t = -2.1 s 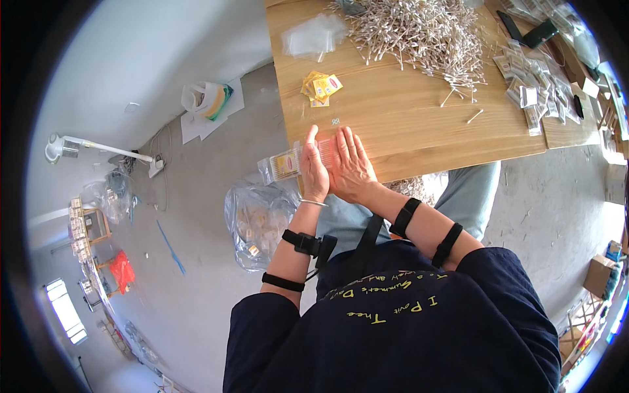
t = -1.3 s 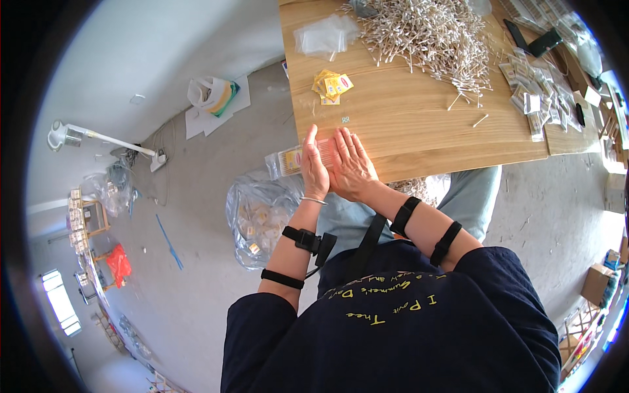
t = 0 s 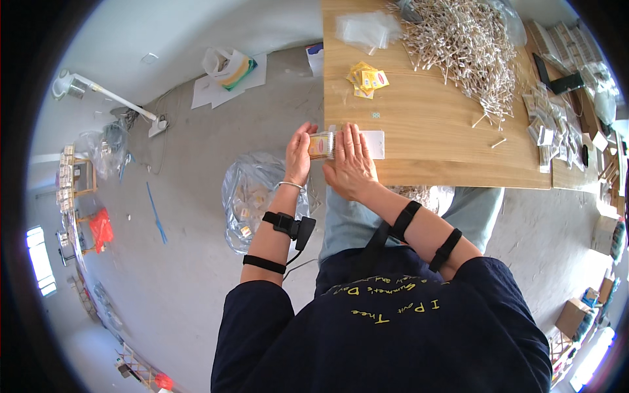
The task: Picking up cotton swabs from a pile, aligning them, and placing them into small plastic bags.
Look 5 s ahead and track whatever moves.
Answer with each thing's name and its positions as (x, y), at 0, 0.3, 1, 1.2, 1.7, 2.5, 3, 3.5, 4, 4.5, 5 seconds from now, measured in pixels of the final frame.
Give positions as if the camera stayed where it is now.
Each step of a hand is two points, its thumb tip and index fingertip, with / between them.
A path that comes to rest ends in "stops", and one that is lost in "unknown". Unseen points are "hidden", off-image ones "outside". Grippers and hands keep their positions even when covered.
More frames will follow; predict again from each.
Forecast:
left hand: (303, 130)/(309, 123) (287, 130)/(304, 120) (296, 139)/(299, 132) (309, 155)/(320, 160) (322, 141)/(326, 141) (321, 143)/(325, 145) (324, 141)/(324, 140) (319, 142)/(322, 143) (319, 134)/(322, 135) (314, 151)/(316, 146) (304, 139)/(310, 140)
right hand: (328, 165)/(344, 130) (349, 124)/(361, 101) (328, 133)/(329, 116) (332, 135)/(328, 116) (327, 136)/(319, 123) (322, 134)/(316, 124) (318, 135)/(315, 125) (317, 134)/(314, 125) (322, 130)/(319, 123) stops

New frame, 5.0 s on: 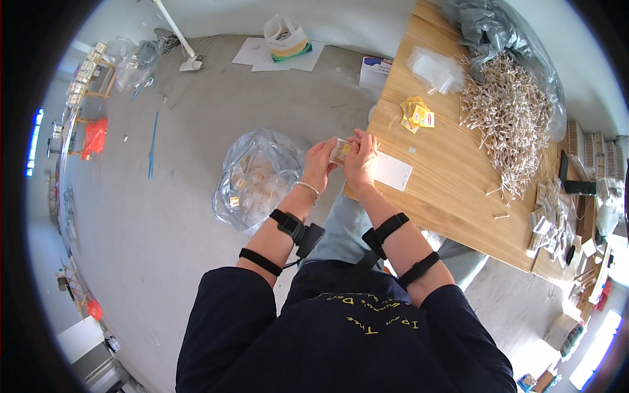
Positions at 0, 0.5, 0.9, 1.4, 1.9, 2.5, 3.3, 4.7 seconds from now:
small plastic bag with yellow label: (342, 151) (341, 145) (331, 143) (333, 148) (436, 189) (460, 230) (462, 228) (462, 234)
left hand: (336, 141)/(340, 144) (351, 141)/(352, 150) (337, 134)/(335, 143) (322, 128)/(320, 134) (432, 167)/(432, 171) (462, 248)/(466, 239) (457, 234)/(458, 230) (458, 248)/(459, 239)
right hand: (356, 142)/(355, 132) (353, 146)/(361, 127) (341, 147)/(360, 121) (373, 122)/(355, 116) (477, 165)/(457, 173) (488, 231)/(483, 214) (469, 246)/(479, 234) (470, 256)/(478, 246)

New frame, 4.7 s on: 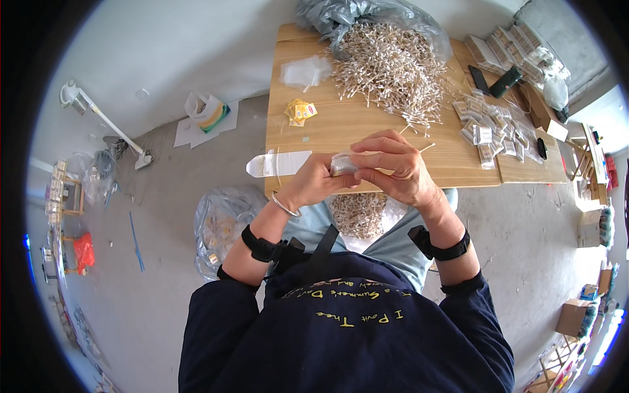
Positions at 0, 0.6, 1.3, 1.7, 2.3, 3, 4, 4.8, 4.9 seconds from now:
small plastic bag with yellow label: (345, 165) (351, 168) (348, 176) (348, 177) (352, 179) (350, 175) stops
left hand: (358, 182)/(358, 175) (359, 179)/(362, 170) (349, 179)/(348, 170) (344, 178)/(347, 174) (347, 177)/(346, 178) (345, 172)/(345, 167) (342, 175)/(347, 170) (346, 165)/(342, 168) (346, 166)/(342, 171)
right hand: (361, 177)/(356, 162) (357, 170)/(356, 159) (350, 175)/(353, 173) (351, 178)/(353, 177) (355, 176)/(356, 179) (353, 177)/(355, 170) stops

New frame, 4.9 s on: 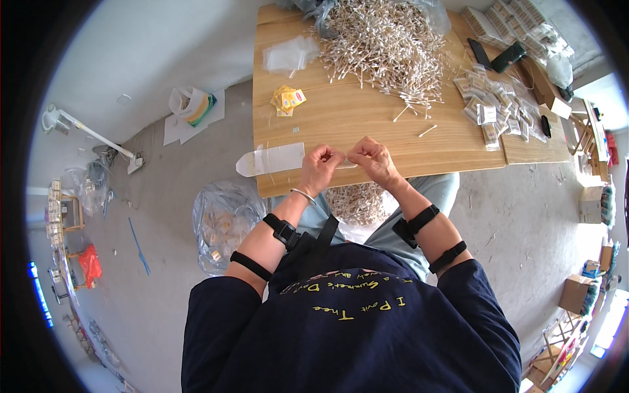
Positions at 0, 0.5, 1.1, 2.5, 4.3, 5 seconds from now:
right hand: (351, 157)/(352, 157) (352, 159)/(353, 157) (359, 167)/(351, 157) (349, 158)/(351, 156) (351, 161)/(351, 154) (358, 162)/(352, 154)

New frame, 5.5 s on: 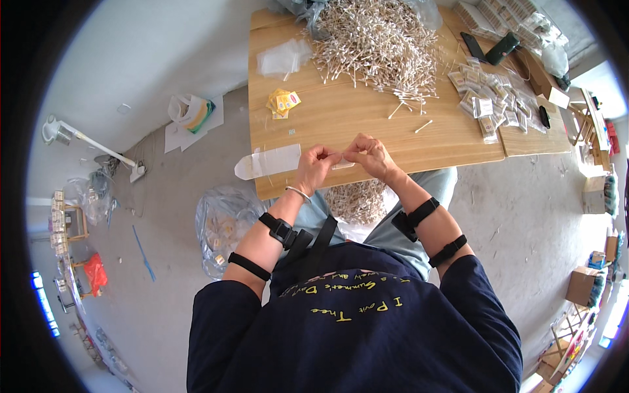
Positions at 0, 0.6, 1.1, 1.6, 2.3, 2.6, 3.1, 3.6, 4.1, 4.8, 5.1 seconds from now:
small plastic bag with yellow label: (342, 160) (355, 154) (358, 157) (359, 169) (481, 110) stops
empty clear plastic bag: hidden hidden hidden hidden hidden hidden hidden (295, 67) (281, 132) (237, 133) (232, 155)
left hand: (339, 156)/(337, 159) (325, 157)/(322, 145) (367, 170)/(364, 146) (372, 179)/(375, 158) (325, 167)/(322, 153) (328, 168)/(322, 156) (335, 170)/(325, 162) (337, 169)/(327, 162) (278, 132)/(292, 133) (235, 153)/(238, 151) (240, 161)/(238, 159)
right hand: (346, 158)/(348, 155) (357, 136)/(354, 141) (358, 139)/(362, 149) (364, 152)/(364, 161) (435, 118)/(433, 118) (392, 101)/(391, 99) (296, 90)/(289, 73) (299, 76)/(300, 76) (295, 151)/(287, 144) (252, 136)/(257, 140) (242, 157)/(250, 163)

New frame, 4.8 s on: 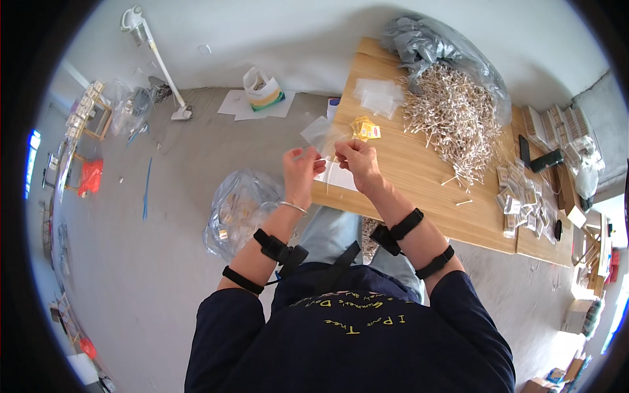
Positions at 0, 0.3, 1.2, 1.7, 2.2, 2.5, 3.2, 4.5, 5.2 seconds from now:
empty clear plastic bag: (322, 134) (308, 150) (314, 158) (309, 161) (298, 160) (297, 169) stops
left hand: (314, 149)/(314, 149) (313, 159)/(309, 155) (308, 158)/(308, 155) (304, 164)/(304, 161) (298, 170)/(289, 167) (301, 173)/(292, 174) (299, 170)/(302, 171) (303, 173)/(300, 174) (317, 175)/(308, 173)
right hand: (335, 144)/(336, 149) (316, 156)/(319, 164) (315, 155)/(317, 165) (309, 167)/(316, 170) (309, 168)/(310, 166) (309, 170)/(310, 170) (310, 162)/(310, 160) (311, 159)/(307, 148) (317, 160)/(310, 150)

